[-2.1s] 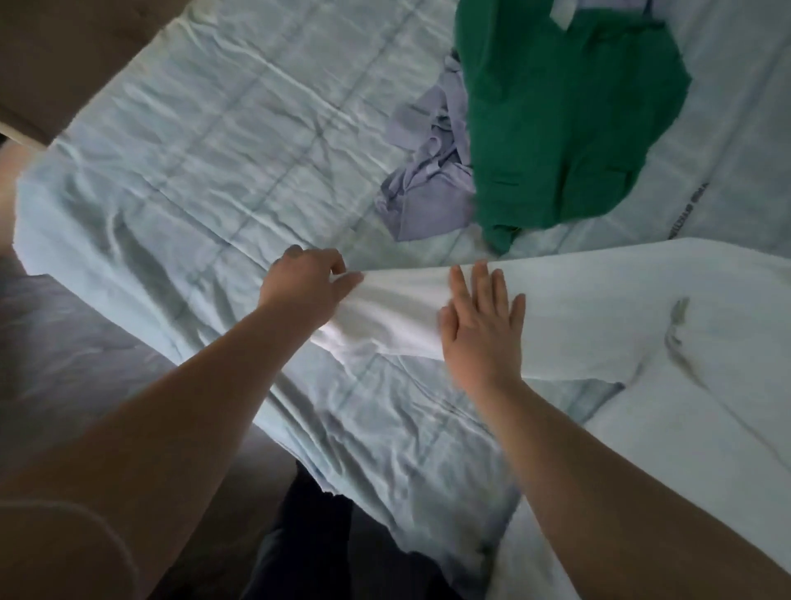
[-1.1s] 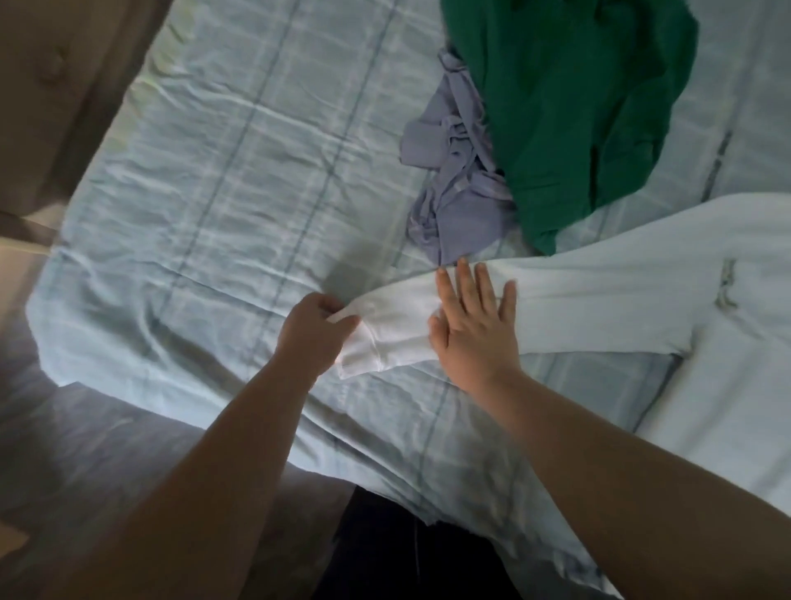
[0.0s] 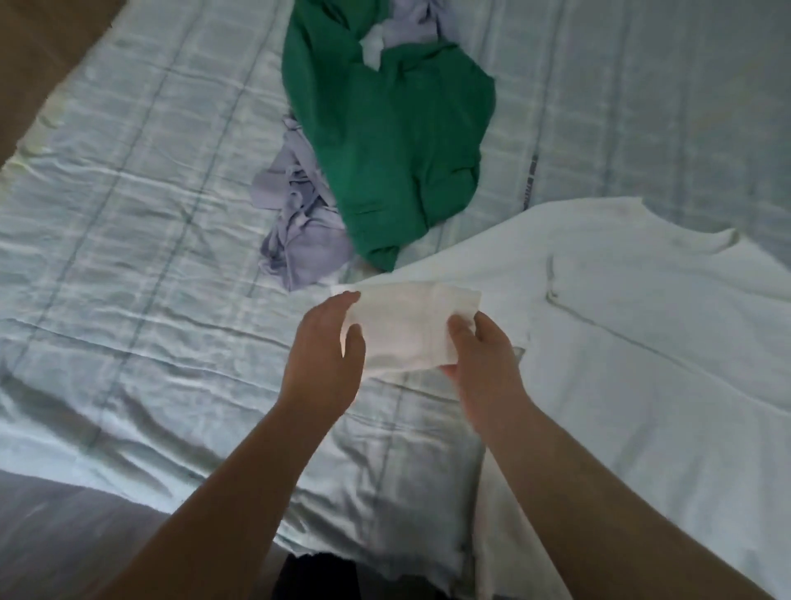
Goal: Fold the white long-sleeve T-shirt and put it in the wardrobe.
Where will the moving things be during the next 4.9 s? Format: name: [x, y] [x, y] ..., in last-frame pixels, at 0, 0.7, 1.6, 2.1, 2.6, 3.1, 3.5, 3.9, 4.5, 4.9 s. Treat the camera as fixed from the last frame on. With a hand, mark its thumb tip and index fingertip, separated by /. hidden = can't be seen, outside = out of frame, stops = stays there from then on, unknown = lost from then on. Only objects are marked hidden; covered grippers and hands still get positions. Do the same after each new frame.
white long-sleeve T-shirt: [643, 384] [694, 378] [675, 391] [682, 426] [681, 423] [713, 451] [728, 496] outside [780, 363] [690, 324]
left hand: [354, 324]/[359, 298] [644, 318]/[626, 282] [647, 331]/[631, 293] [618, 390]/[612, 345] [523, 545]/[491, 526] [515, 598]/[511, 578] outside [599, 587]/[596, 559] [651, 250]/[646, 249] [580, 215]/[584, 211]
right hand: [455, 318]/[438, 317] outside [776, 372]/[785, 342] [773, 450]/[782, 408] outside outside outside outside outside outside

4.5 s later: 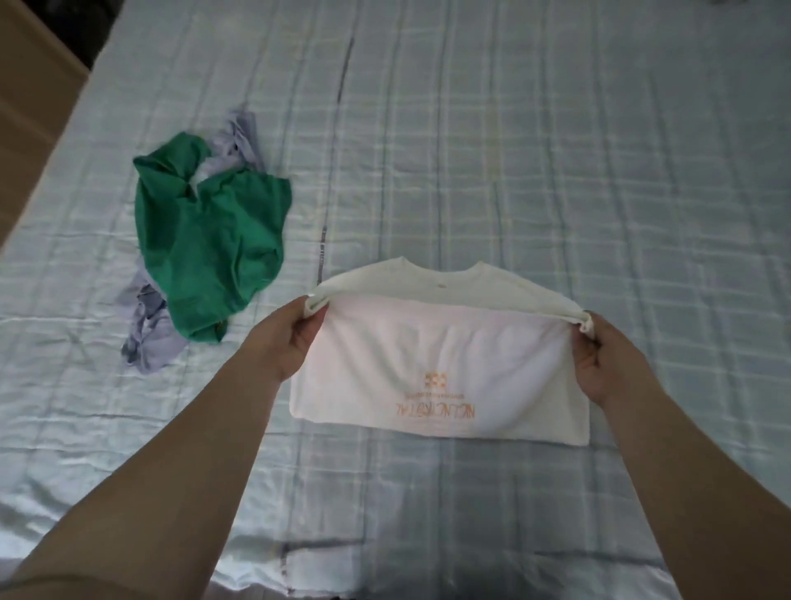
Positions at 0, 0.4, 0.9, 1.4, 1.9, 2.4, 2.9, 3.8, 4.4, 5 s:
white long-sleeve T-shirt: [440, 356] [438, 332] [441, 331] [439, 332] [442, 336] [451, 335] [463, 323] [401, 318] [366, 327] [370, 327]
left hand: [317, 302]/[319, 301] [338, 271]/[341, 267] [381, 276]/[381, 251] [375, 307]/[374, 282] [359, 366]/[357, 338] [483, 332]/[488, 311] [608, 332]/[580, 306] [399, 260]/[426, 241] [308, 297]/[315, 266] [312, 390]/[339, 358]
right hand: [593, 309]/[588, 305] [566, 265]/[548, 267] [518, 285]/[521, 266] [513, 312]/[525, 287] [532, 379]/[544, 353] [574, 381]/[593, 362] [560, 395]/[578, 398] [391, 365]/[398, 321] [300, 398]/[310, 358] [410, 403]/[393, 363]

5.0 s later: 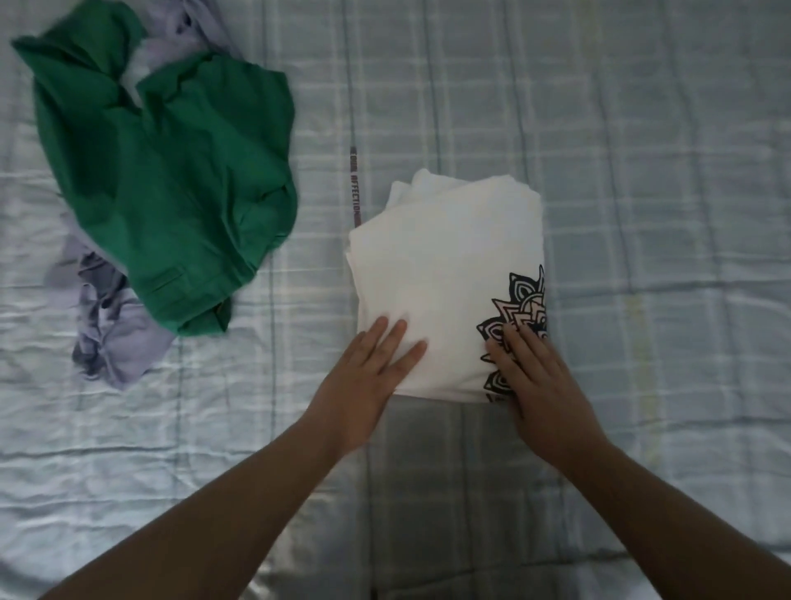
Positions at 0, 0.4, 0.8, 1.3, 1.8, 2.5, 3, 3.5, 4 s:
white long-sleeve T-shirt: [450, 291] [451, 298] [453, 300] [455, 301] [451, 298] [451, 300] [459, 360] [461, 268] [458, 283]
left hand: [378, 385]/[416, 338] [342, 411]/[395, 354] [448, 330]/[443, 282] [437, 269]/[422, 225] [428, 411]/[431, 344] [376, 384]/[405, 332] [374, 462]/[411, 401] [366, 213]/[372, 235] [394, 260]/[358, 231]
right hand: [519, 391]/[492, 339] [525, 414]/[484, 362] [497, 323]/[508, 276] [488, 260]/[499, 216] [500, 399]/[494, 339] [539, 385]/[507, 337] [562, 475]/[516, 408] [570, 216]/[551, 231] [579, 233]/[572, 251]

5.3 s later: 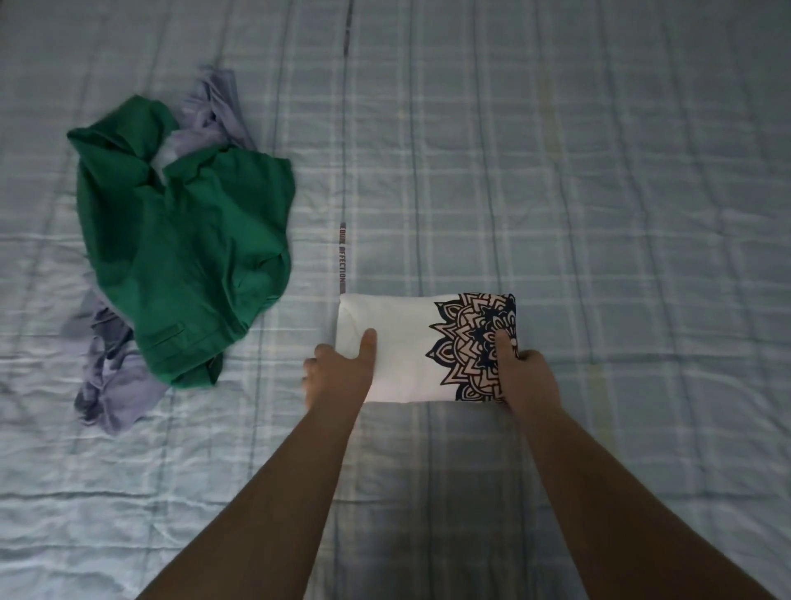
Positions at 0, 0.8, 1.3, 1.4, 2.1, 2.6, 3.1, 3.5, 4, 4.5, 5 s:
white long-sleeve T-shirt: [428, 348] [334, 598] hidden hidden hidden hidden hidden hidden hidden hidden hidden
left hand: [371, 331]/[328, 355] outside/[160, 537] unknown
right hand: [501, 331]/[506, 362] [525, 469]/[485, 462] unknown

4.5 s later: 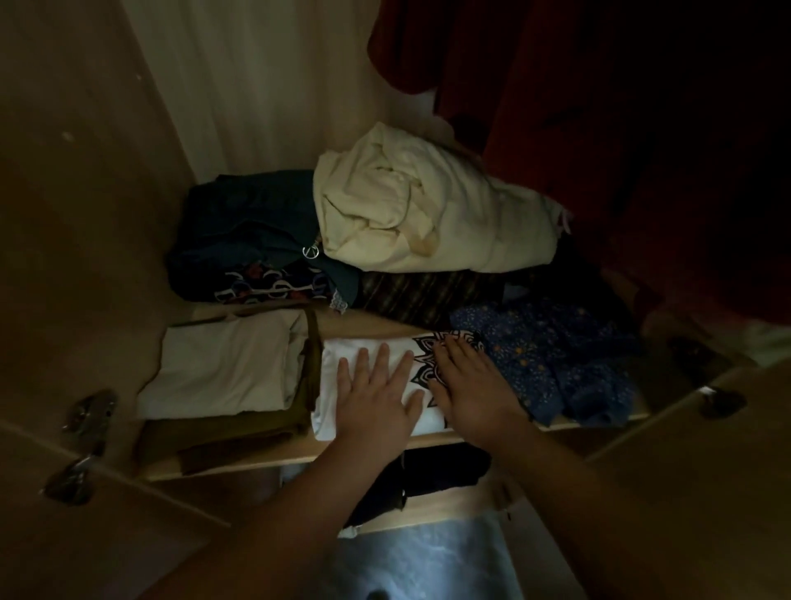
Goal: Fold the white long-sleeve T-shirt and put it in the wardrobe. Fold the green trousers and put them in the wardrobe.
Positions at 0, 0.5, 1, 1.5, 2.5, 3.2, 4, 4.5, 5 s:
white long-sleeve T-shirt: [402, 385] [435, 449] hidden hidden hidden hidden hidden hidden hidden
left hand: [417, 394]/[404, 360] [642, 599]/[617, 504] unknown
right hand: [431, 376]/[440, 347] outside/[686, 523] unknown

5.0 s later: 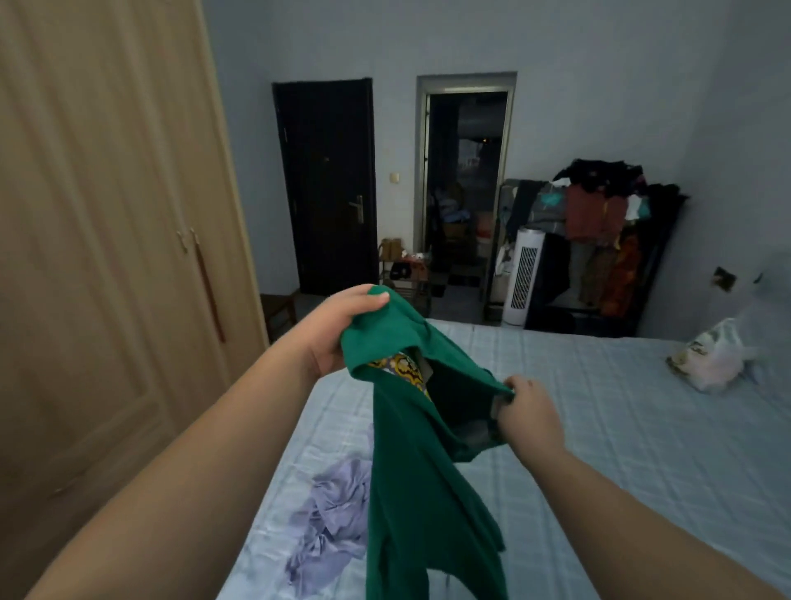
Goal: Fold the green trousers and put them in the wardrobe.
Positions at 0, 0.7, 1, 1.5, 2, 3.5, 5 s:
green trousers: [420, 452] [407, 394] [427, 401] [440, 409] [447, 419] [435, 455] [439, 429]
left hand: [392, 302]/[397, 300] [343, 283]/[344, 289] [375, 264]/[365, 279] [354, 305]/[349, 307] [365, 331]/[367, 318] [349, 353]/[359, 345] [443, 333]/[458, 344]
right hand: [508, 399]/[500, 392] [527, 287]/[508, 287] [543, 284]/[519, 281] [545, 290]/[529, 290] [547, 298]/[545, 298] [536, 382]/[542, 370] [474, 343]/[455, 345]

